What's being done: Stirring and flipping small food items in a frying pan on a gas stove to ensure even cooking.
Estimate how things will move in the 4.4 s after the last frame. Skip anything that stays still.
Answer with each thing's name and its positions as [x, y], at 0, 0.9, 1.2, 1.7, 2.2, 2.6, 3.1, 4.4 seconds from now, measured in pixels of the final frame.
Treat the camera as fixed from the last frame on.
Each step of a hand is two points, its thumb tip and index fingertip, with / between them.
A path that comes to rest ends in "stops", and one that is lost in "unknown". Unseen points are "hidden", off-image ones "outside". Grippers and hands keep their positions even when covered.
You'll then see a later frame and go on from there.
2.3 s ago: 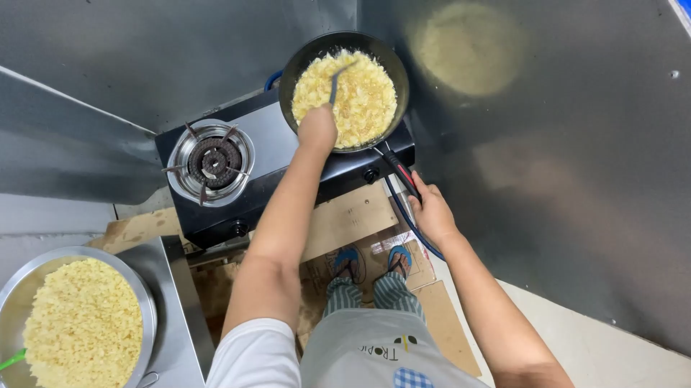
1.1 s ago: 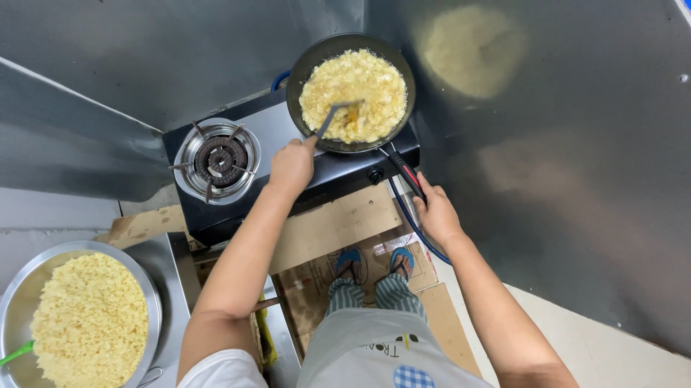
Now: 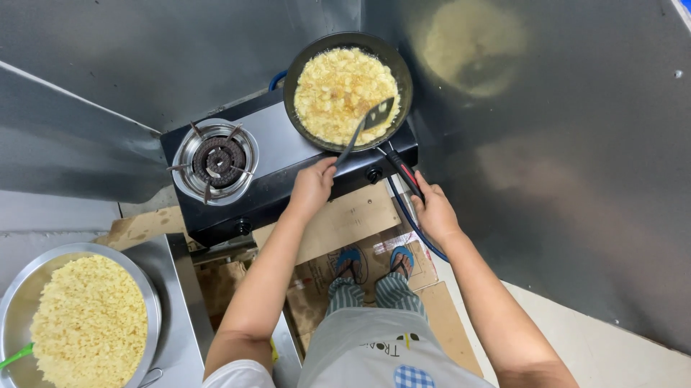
black slotted spatula: [354, 139] [321, 143] [323, 117] [326, 119] [326, 122] [333, 116] [330, 119] [305, 143]
left hand: [333, 169]/[336, 160] [313, 172]/[313, 173] [316, 148]/[316, 146] [323, 147]/[323, 148] [326, 150]/[327, 155] [331, 147]/[331, 147] [330, 149]/[330, 149] [280, 160]/[280, 165]

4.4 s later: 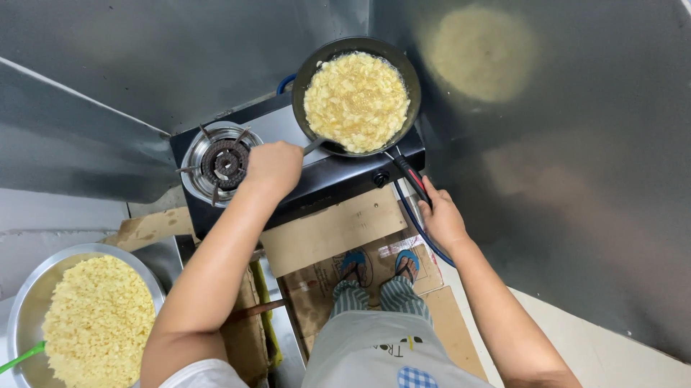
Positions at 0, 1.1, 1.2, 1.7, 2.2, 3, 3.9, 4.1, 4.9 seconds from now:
black slotted spatula: [313, 147] [313, 76] [308, 68] [308, 97] [297, 117] [343, 128] [309, 118] [332, 123] [344, 130]
left hand: [288, 163]/[288, 168] [287, 99]/[293, 96] [291, 101]/[297, 94] [295, 117]/[300, 112] [284, 137]/[287, 134] [322, 157]/[326, 150] [297, 137]/[302, 133] [311, 145]/[316, 140] [322, 161]/[326, 153]

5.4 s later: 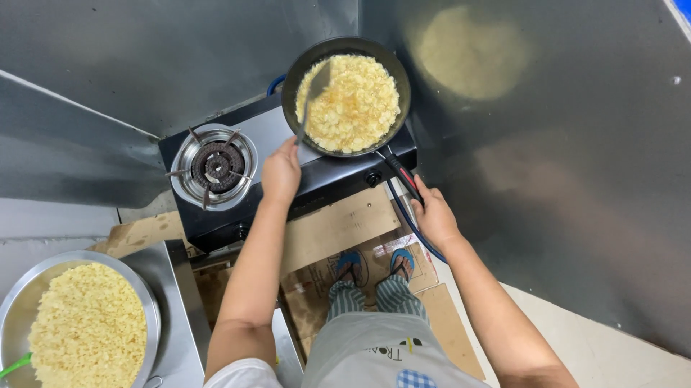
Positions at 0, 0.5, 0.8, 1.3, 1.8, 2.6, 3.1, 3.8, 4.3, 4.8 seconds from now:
black slotted spatula: [304, 115] [327, 127] [338, 123] [350, 136] [289, 105] [355, 109] [316, 160] [326, 86] [311, 132] [311, 148]
left hand: [296, 148]/[298, 139] [306, 155]/[311, 150] [317, 156]/[320, 148] [329, 164]/[333, 156] [281, 125]/[282, 123] [335, 125]/[339, 122] [293, 188]/[298, 183] [315, 112]/[314, 109] [289, 156]/[294, 153] [286, 178]/[294, 167]

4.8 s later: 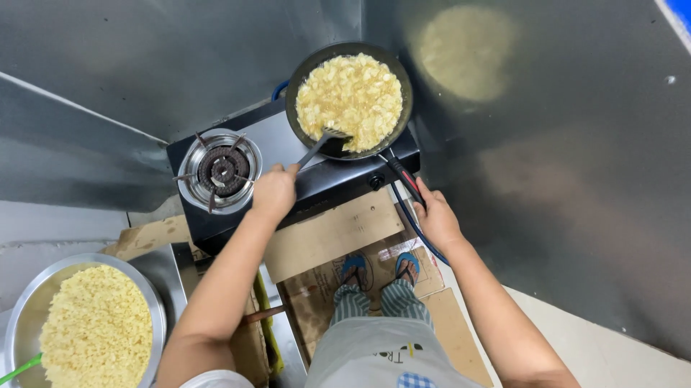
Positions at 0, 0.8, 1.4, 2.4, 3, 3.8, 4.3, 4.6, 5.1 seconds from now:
black slotted spatula: [313, 151] [334, 130] [320, 150] [332, 154] [338, 162] [330, 140] [319, 138] [348, 149] [340, 148]
left hand: [288, 181]/[297, 169] [316, 160]/[321, 151] [312, 188]/[311, 176] [319, 188]/[319, 178] [335, 202]/[332, 190] [327, 172]/[324, 162] [308, 164]/[310, 159] [333, 185]/[335, 173] [329, 181]/[329, 169]
right hand: [415, 205]/[419, 178] [415, 206]/[419, 178] [413, 207]/[420, 179] [411, 222]/[429, 192] [424, 227]/[430, 194] [422, 229]/[430, 194] stops

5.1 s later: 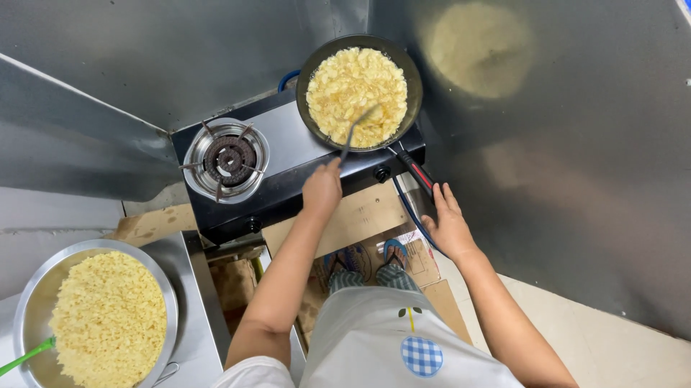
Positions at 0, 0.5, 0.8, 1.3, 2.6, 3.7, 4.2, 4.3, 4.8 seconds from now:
black slotted spatula: [349, 139] [361, 118] [324, 127] [327, 145] [329, 137] [319, 152] [321, 154] [322, 152] [320, 159]
left hand: [338, 171]/[338, 160] [349, 141]/[351, 138] [313, 165]/[317, 152] [308, 185]/[314, 169] [320, 175]/[319, 164] [310, 197]/[310, 186] [310, 201]/[312, 190] [311, 200]/[312, 189] [312, 212]/[313, 201]
right hand: [423, 220]/[436, 186] [423, 221]/[435, 186] [423, 221]/[435, 186] [422, 221]/[435, 187] [422, 219]/[435, 185] [422, 217]/[437, 184] [463, 197]/[455, 187] [450, 203]/[445, 197] [387, 188]/[395, 181]

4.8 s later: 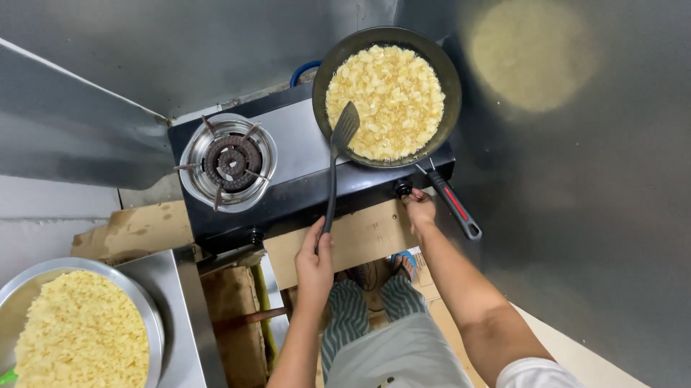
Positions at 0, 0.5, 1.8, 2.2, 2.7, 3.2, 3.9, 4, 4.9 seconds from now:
black slotted spatula: [333, 172] [327, 173] [328, 174] [325, 172] [347, 173] [349, 154] [363, 93] [360, 107] [329, 153]
left hand: [322, 236]/[323, 221] [320, 238]/[320, 221] [321, 240]/[321, 223] [318, 238]/[317, 220] [326, 217]/[325, 201] [325, 188]/[330, 173] [350, 127]/[350, 119] [343, 143]/[345, 132] [301, 185]/[310, 173]
right hand: [403, 197]/[412, 189] [400, 194]/[407, 191] [401, 191]/[409, 189] [452, 211]/[440, 206] [452, 204]/[457, 183] [448, 205]/[453, 187] stops

